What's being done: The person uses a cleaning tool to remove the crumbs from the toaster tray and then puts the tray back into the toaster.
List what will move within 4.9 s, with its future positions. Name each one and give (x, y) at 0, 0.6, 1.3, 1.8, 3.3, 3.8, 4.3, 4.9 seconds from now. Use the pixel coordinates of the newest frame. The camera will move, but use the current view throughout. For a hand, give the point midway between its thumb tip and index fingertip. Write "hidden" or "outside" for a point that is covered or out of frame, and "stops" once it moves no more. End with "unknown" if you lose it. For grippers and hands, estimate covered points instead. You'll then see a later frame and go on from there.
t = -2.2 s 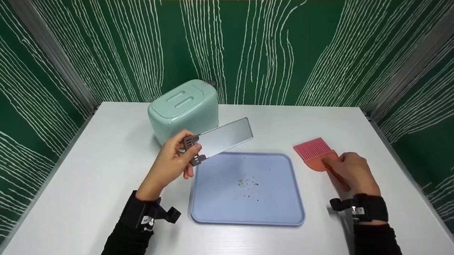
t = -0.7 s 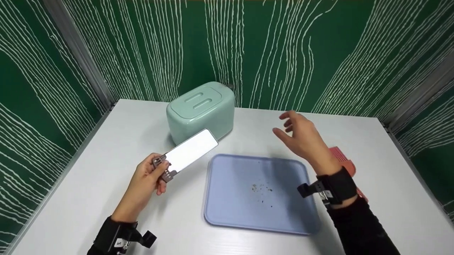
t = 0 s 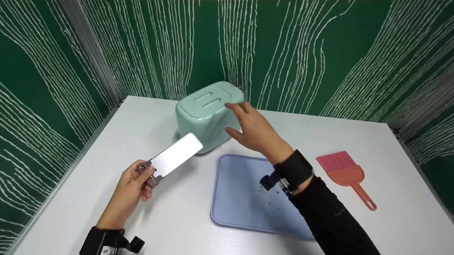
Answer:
metal crumb tray with gray handle: (172, 157) (158, 159) (160, 163) (164, 161) (171, 157) (174, 155) (176, 153) (179, 151)
left hand: (163, 167) (150, 169) (154, 169) (158, 167) (168, 163) (170, 156) (175, 154) (179, 150)
right hand: (234, 116) (205, 123) stops

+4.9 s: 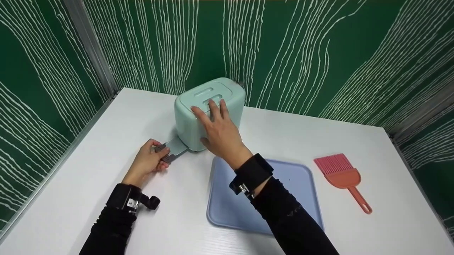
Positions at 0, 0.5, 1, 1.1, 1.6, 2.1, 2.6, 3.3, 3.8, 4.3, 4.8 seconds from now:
left hand: (176, 146) (179, 143) (183, 143) (183, 142) (185, 140) (187, 139) (187, 140) (187, 146) stops

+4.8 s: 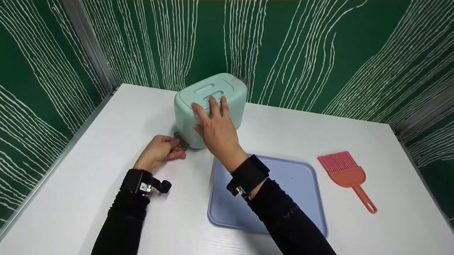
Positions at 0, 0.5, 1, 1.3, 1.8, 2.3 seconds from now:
left hand: (190, 143) (192, 142) (193, 142) (195, 142) (190, 144) (191, 127)
right hand: (203, 114) (202, 114) (203, 114) (202, 114) (203, 116) (212, 122)

